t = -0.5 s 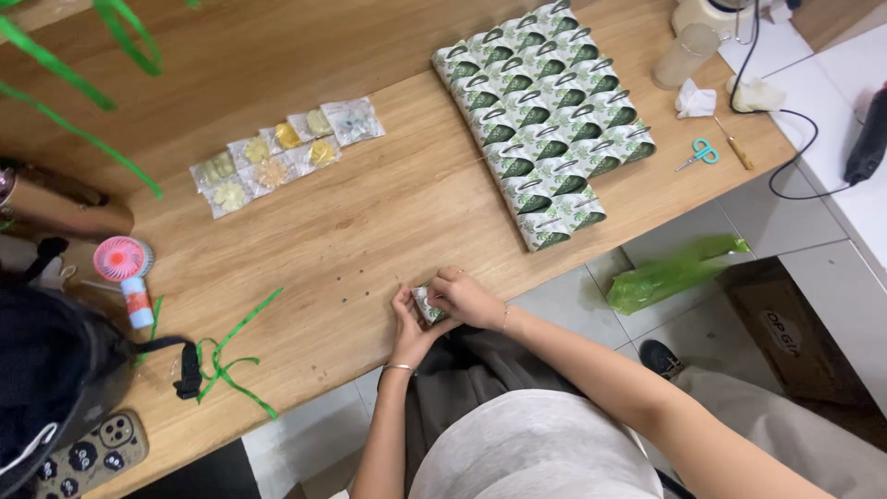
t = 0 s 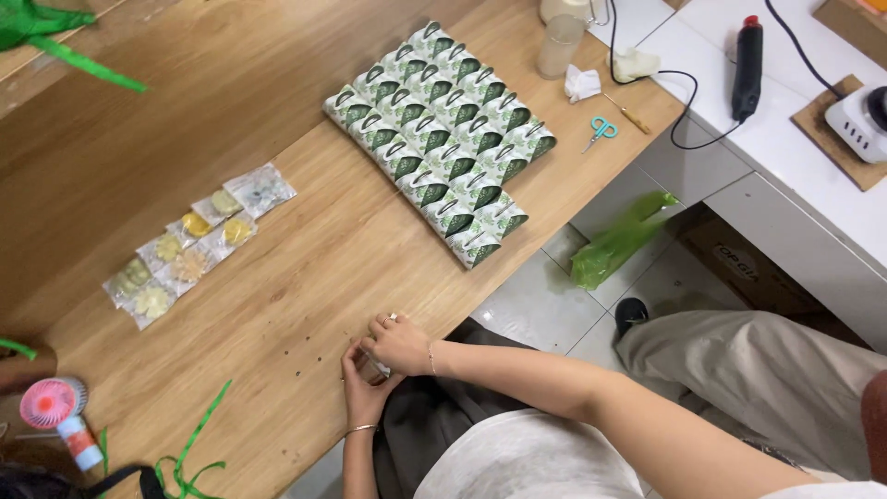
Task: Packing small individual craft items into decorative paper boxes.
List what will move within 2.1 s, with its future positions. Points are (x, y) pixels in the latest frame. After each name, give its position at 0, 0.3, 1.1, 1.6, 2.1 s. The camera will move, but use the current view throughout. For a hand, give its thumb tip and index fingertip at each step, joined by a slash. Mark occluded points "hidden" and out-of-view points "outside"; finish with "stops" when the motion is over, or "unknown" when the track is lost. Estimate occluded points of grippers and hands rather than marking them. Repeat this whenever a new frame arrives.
green and white patterned paper box: (374, 365) (381, 359) (412, 310) (535, 167) (513, 199)
right hand: (385, 357)/(372, 341) (394, 362)/(382, 350) (426, 297)/(422, 290) (555, 159)/(548, 156) (523, 202)/(516, 195)

